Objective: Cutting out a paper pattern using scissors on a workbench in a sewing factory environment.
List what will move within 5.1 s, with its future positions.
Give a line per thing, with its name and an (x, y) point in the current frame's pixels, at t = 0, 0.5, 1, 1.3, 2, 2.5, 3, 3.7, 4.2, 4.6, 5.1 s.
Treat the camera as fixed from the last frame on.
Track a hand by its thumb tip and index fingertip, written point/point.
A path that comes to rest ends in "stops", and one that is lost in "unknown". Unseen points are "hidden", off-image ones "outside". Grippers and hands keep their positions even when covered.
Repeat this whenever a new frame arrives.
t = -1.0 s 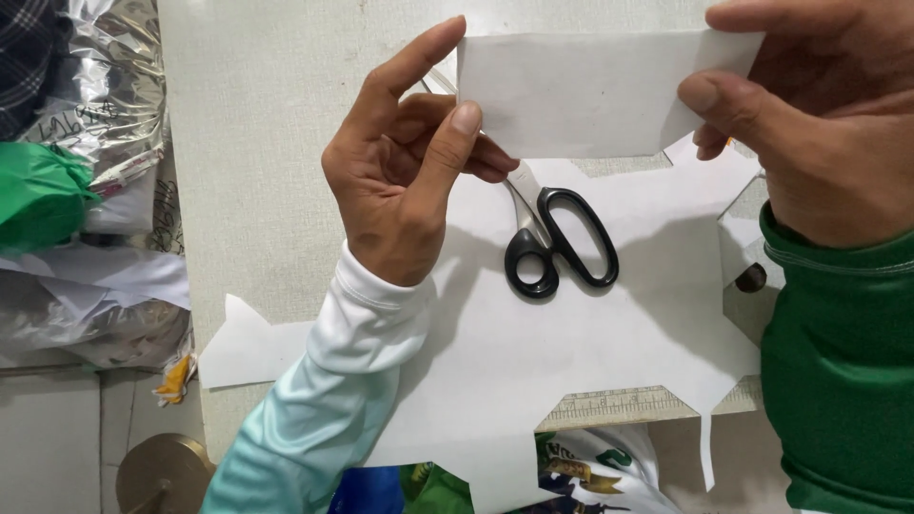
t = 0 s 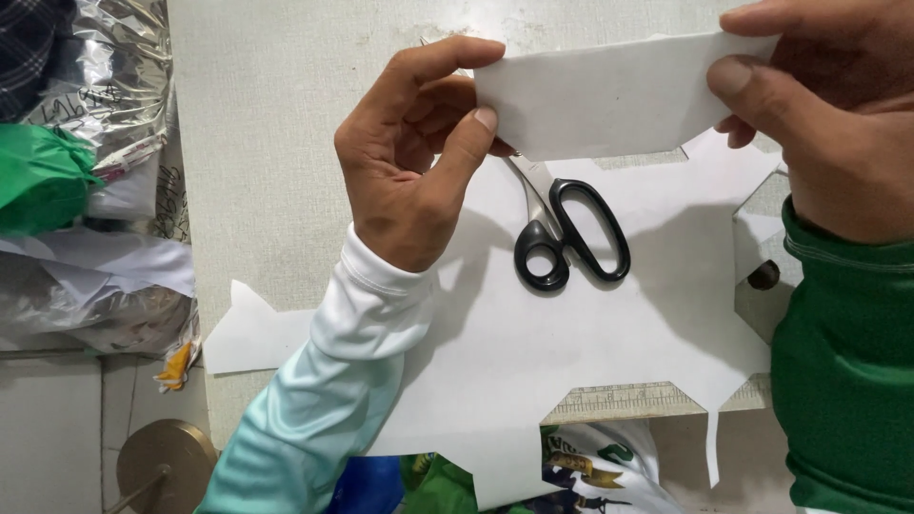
small folded white paper pattern piece: (614, 97) (607, 98) (612, 112) (607, 116) (582, 161) (586, 132) (587, 117) (557, 75) (559, 78) (587, 106) (786, 176)
left hand: (489, 114)/(491, 58) (492, 113)/(485, 57) (505, 127)/(521, 91) (502, 123)/(516, 89) (506, 127)/(537, 110) (560, 152)/(494, 33) (550, 149)/(537, 135) (518, 117)/(499, 114) (525, 121)/(504, 121) (549, 143)/(530, 133) (582, 180)/(580, 82)
right hand: (722, 65)/(740, 16) (700, 59)/(717, 23) (704, 57)/(717, 22) (700, 61)/(711, 23) (609, 126)/(599, 119) (629, 102)/(634, 92) (634, 95)/(643, 83) (615, 100)/(632, 53) (604, 113)/(631, 50) (632, 98)/(646, 43) (879, 183)/(813, 139)

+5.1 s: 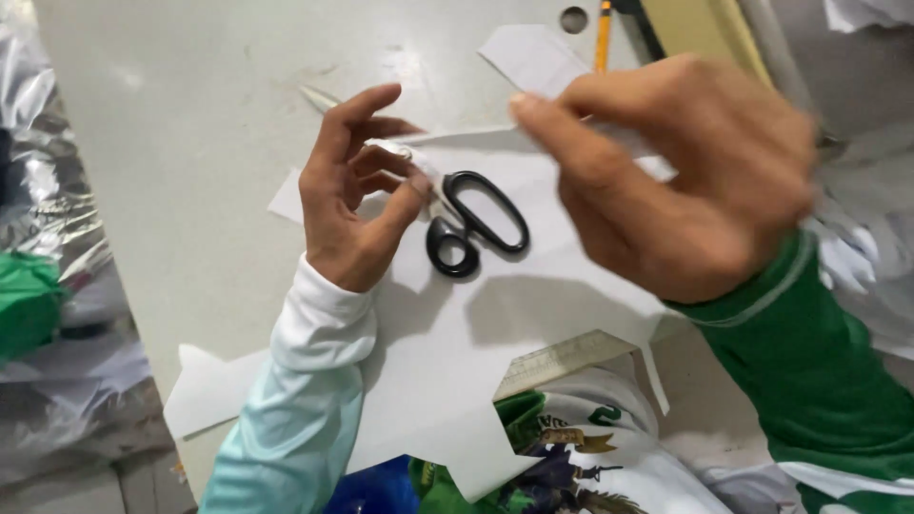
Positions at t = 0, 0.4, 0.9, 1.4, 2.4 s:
small folded white paper pattern piece: (521, 133) (791, 57) (780, 53) hidden hidden
black-handled scissors: (440, 194) (440, 194) (440, 194) (440, 194) (537, 223)
left hand: (428, 176)/(394, 95) (431, 179)/(437, 140) (427, 185)/(440, 156) (321, 125)/(297, 114) (434, 372)/(400, 281)
right hand: (581, 120)/(530, 99) (853, 28)/(860, 16) outside/(832, 38) (639, 224)/(647, 168) (586, 304)/(576, 240)

